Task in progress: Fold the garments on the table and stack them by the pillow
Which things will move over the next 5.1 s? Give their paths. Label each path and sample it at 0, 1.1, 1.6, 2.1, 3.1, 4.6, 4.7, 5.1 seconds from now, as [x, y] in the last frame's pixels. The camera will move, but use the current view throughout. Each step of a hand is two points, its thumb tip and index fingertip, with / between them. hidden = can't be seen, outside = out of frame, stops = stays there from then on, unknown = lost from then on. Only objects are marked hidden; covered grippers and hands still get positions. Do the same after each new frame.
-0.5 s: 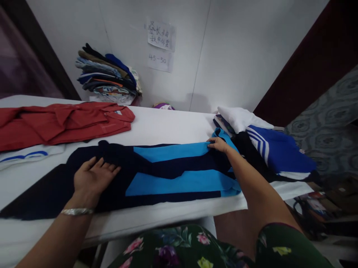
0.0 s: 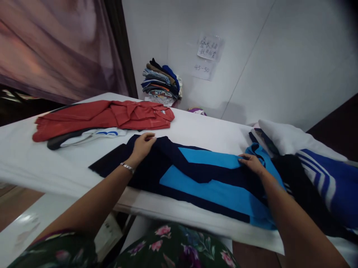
navy and light blue hooded jacket: [185, 171] [183, 171] [175, 166] [175, 164] [172, 165] [175, 167] [173, 167] [176, 163]
left hand: [156, 138]/[155, 135] [150, 146]/[147, 142] [147, 143]/[144, 141] [161, 155]/[167, 154] [160, 157]/[167, 155] [209, 153]/[207, 151] unknown
right hand: [238, 159]/[237, 158] [237, 159]/[236, 157] [235, 156]/[234, 154] [237, 154]/[237, 150] [259, 157]/[262, 160] [224, 202]/[224, 185] [218, 206]/[219, 189] [253, 188]/[254, 175]

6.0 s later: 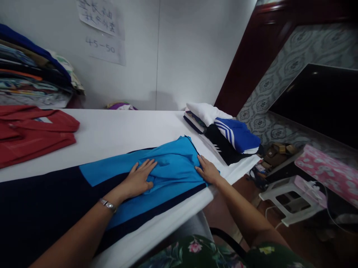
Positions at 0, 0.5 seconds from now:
right hand: [196, 167]/[198, 155] [174, 167]/[173, 151]

